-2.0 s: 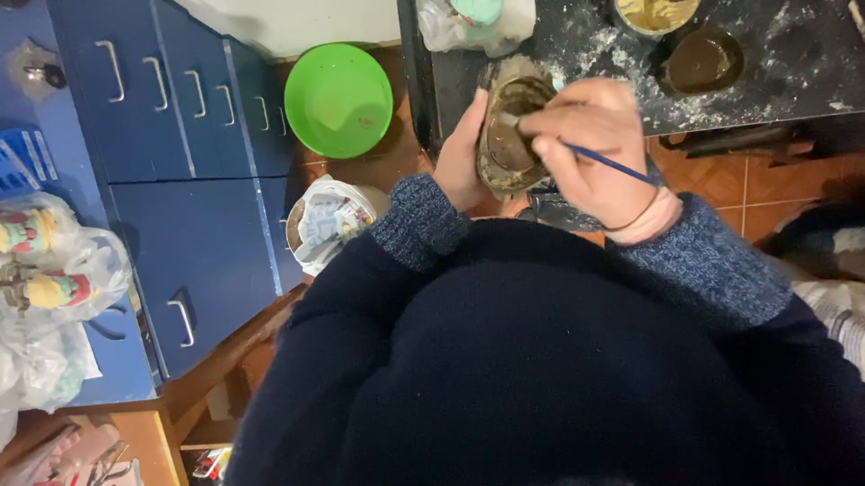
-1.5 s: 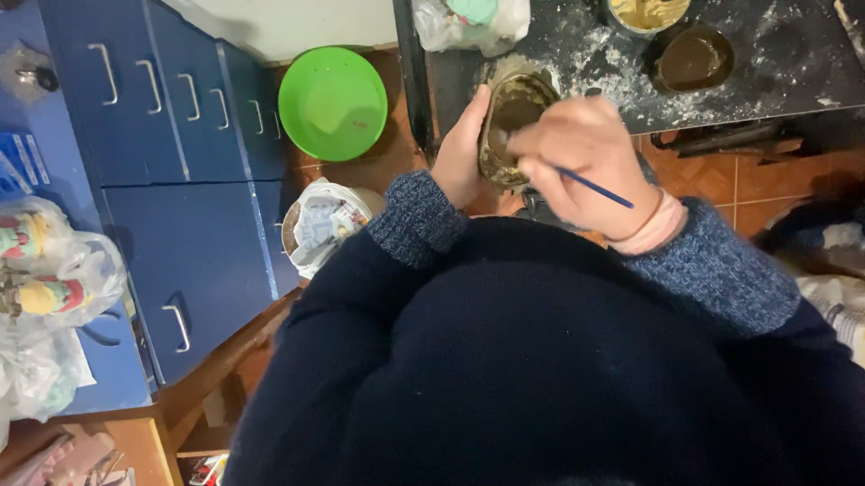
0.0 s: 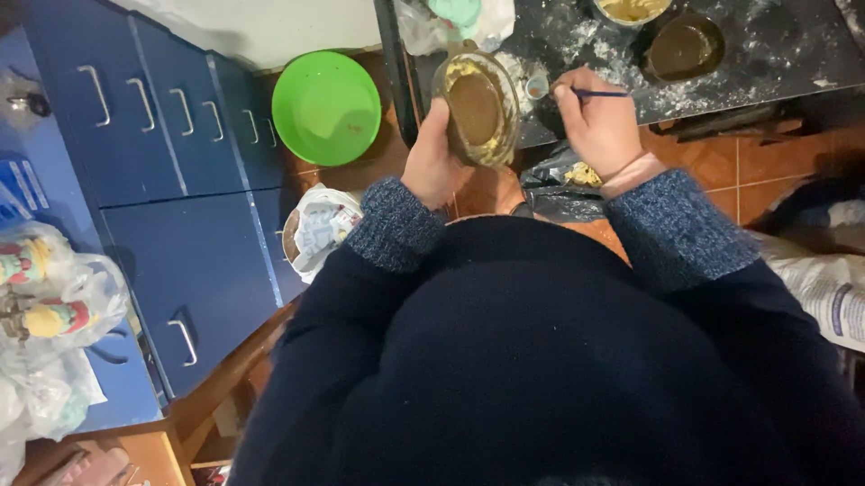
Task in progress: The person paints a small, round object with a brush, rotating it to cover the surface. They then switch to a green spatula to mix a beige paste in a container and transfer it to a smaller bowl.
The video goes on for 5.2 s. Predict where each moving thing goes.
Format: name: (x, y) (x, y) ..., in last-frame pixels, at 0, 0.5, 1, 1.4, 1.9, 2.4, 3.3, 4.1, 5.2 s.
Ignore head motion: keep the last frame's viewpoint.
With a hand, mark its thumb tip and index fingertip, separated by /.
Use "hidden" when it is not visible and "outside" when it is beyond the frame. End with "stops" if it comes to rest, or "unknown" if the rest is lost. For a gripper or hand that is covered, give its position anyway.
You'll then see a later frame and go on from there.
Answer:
oval brass flask half with plaster: (477, 108) (494, 101) (499, 100) (497, 103) (512, 113) (494, 182) (488, 119) (500, 121) (498, 113)
blue-handled paintbrush: (581, 92) (593, 119) (594, 113) (613, 121) (564, 94) (521, 150) (582, 89) (584, 109) (600, 132)
left hand: (440, 99)/(481, 82) (493, 139)/(476, 58) (506, 152)/(481, 51) (511, 160)/(478, 53) (532, 178)/(492, 61) (465, 127)/(511, 120) (455, 117)/(472, 83) (481, 116)/(493, 81) (484, 130)/(484, 65)
right hand: (560, 86)/(562, 86) (569, 99)/(559, 99) (558, 109)/(560, 121) (572, 104)/(572, 124) (519, 176)/(544, 86) (517, 207)/(506, 167) (561, 85)/(564, 93) (544, 102)/(552, 113) (552, 125)/(562, 140)

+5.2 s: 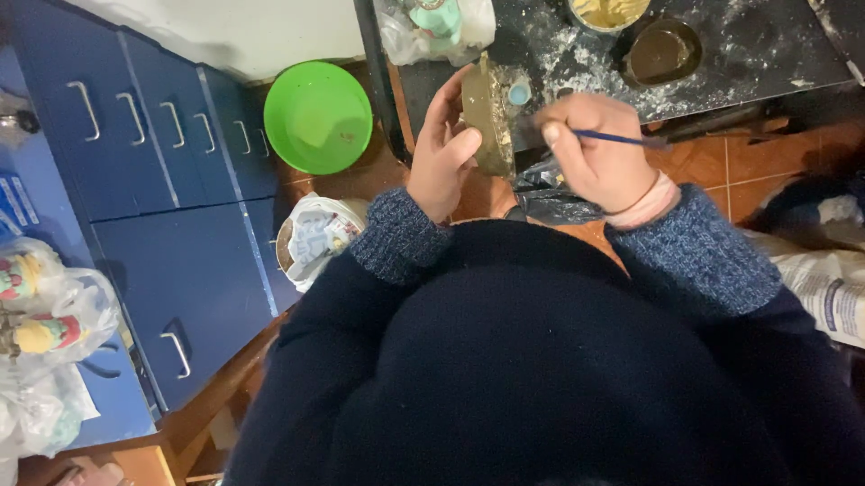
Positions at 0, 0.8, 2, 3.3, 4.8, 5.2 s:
oval brass flask half with plaster: (488, 117) (495, 124) (469, 122) (487, 135) (491, 126) (501, 126)
blue-handled paintbrush: (589, 134) (550, 112) (563, 87) (563, 124) (580, 133) (617, 149)
left hand: (475, 134)/(473, 69) (477, 163)/(468, 71) (428, 110)/(454, 85) (459, 99)/(502, 107) (491, 145)/(479, 74) (501, 164)/(483, 71)
right hand: (542, 128)/(552, 142) (495, 191)/(533, 112) (546, 78)/(548, 92) (529, 118)/(541, 127) (545, 126)/(548, 136) (581, 133)/(575, 135)

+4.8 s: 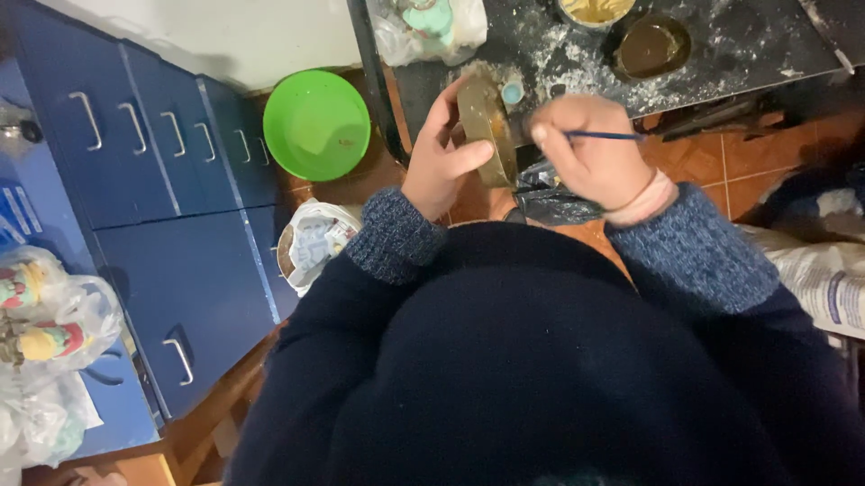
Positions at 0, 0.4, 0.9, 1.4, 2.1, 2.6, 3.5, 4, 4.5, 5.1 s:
oval brass flask half with plaster: (487, 128) (494, 129) (594, 166) (711, 61) hidden hidden hidden hidden hidden outside
blue-handled paintbrush: (574, 134) (612, 148) (661, 140) (764, 43) (579, 125) (493, 162) outside hidden hidden hidden
small light blue cap: (512, 92) (512, 92) (512, 92) (512, 92) (388, 290) outside hidden hidden hidden hidden
left hand: (487, 147)/(473, 77) (497, 166)/(477, 74) (582, 228)/(588, 125) (488, 154)/(462, 117) (405, 270)/(380, 267) outside outside outside unknown
right hand: (540, 127)/(544, 137) (575, 133)/(570, 135) (617, 207)/(645, 144) (724, 103)/(757, 54) (600, 122)/(574, 109) (506, 164)/(508, 159) outside (325, 375)/(325, 365) (589, 179)/(604, 186) outside

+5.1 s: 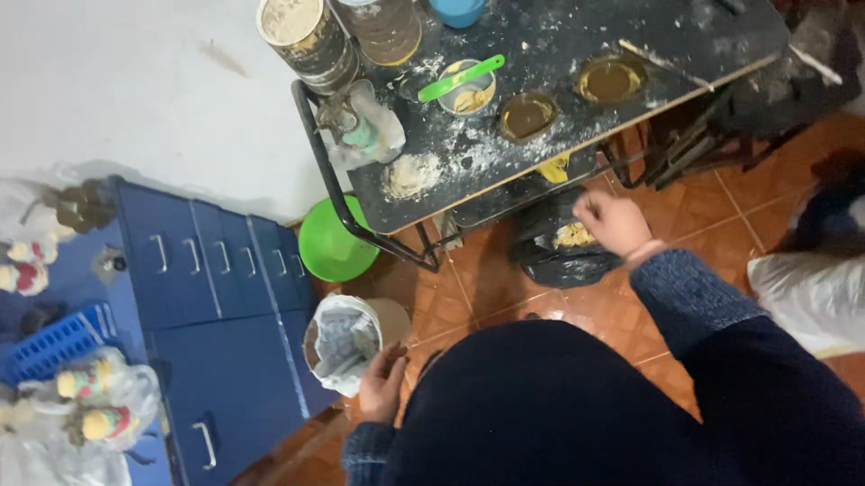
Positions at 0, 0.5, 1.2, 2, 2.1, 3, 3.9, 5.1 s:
oval brass flask half with plaster: (610, 80) (610, 80) (609, 79) (640, 68) stops
oval brass flask half, dark brown inside: (527, 116) (527, 116) (527, 116) (556, 82) (549, 85) stops
green plastic spatula: (461, 78) (461, 78) (461, 78) (470, 72) (479, 75) (654, 50) (570, 67) (431, 158)
small translucent mixing bowl: (466, 89) (466, 89) (466, 89) (471, 67) (479, 67) (461, 86) stops
tall jar of beige powder: (307, 38) (307, 38) (307, 38) (307, 38) (307, 38) (339, 28) (405, 126) (407, 168)
left hand: (402, 359)/(397, 344) (416, 233)/(415, 220) (428, 157)/(435, 143) (456, 94)/(453, 83) (461, 95)/(460, 82) (340, 8)/outside (394, 134)/(367, 110) (433, 178)/(416, 154)
right hand: (572, 209)/(580, 210) (546, 102)/(542, 57) (608, 85)/(587, 27) (555, 100)/(546, 31) (542, 94)/(529, 22) (668, 77)/(668, 79) (593, 65)/(595, 53) (438, 145)/(432, 151)

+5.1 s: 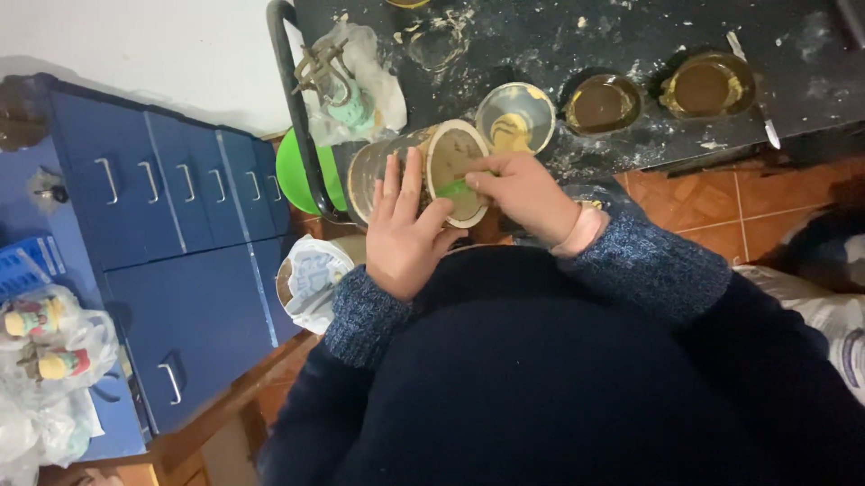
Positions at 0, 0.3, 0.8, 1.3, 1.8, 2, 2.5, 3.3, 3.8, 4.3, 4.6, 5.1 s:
green plastic spatula: (457, 188) (481, 179) (591, 121) (585, 118) (554, 135) (543, 142) (515, 157) (484, 166) (487, 167) (491, 168) (567, 119) (530, 145)
left hand: (461, 233)/(445, 205) (461, 233)/(446, 204) (457, 223)/(433, 195) (461, 230)/(440, 201) (471, 238)/(459, 216) (471, 236)/(458, 216) (467, 225)/(450, 200) (464, 230)/(446, 203) (469, 234)/(451, 211) (464, 225)/(449, 198) (451, 217)/(428, 193) (454, 224)/(433, 198)
right hand: (471, 183)/(460, 183) (509, 172)/(495, 169) (632, 115)/(622, 116) (606, 140)/(599, 132) (479, 192)/(464, 180) (473, 200)/(464, 192) (551, 152)/(535, 152) (532, 169)/(513, 161) (468, 197)/(462, 186) (525, 159)/(509, 156) (606, 115)/(593, 108) (572, 154)/(557, 141)

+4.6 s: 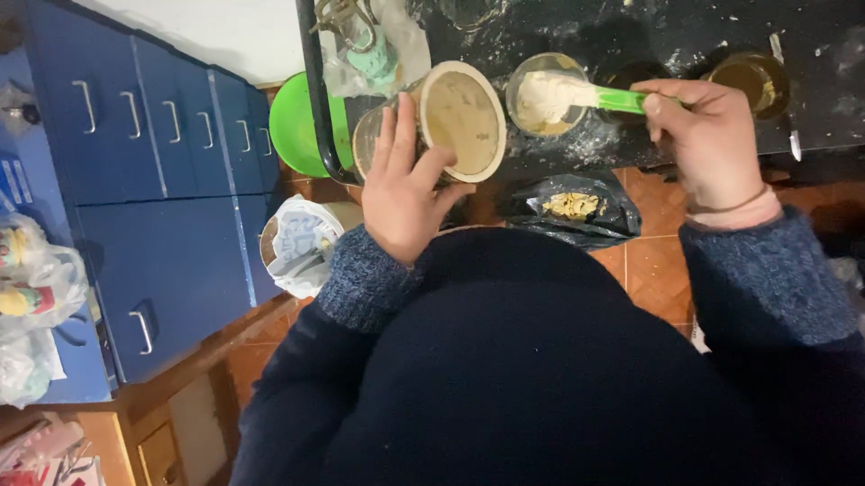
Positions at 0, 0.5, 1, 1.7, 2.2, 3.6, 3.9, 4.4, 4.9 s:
green plastic spatula: (603, 97) (562, 121) (560, 123) (557, 125) (608, 95) (615, 83) (586, 97) (599, 95) (616, 72)
tall jar of beige powder: (435, 130) (437, 135) (431, 143) (438, 136) (442, 137) (438, 127) (440, 131) (440, 132) outside
left hand: (466, 188)/(446, 159) (467, 196)/(450, 165) (477, 205)/(465, 183) (477, 195)/(461, 166) (470, 199)/(450, 171) (467, 189)/(445, 162) (465, 194)/(442, 167) (462, 194)/(437, 168) (329, 33)/outside
right hand: (646, 99)/(632, 89) (603, 137)/(591, 120) (486, 162)/(481, 153) (599, 122)/(581, 119) (640, 129)/(635, 111) (654, 89)/(641, 79) (606, 106)/(599, 89) (621, 102)/(616, 90) (631, 38)/(612, 59)

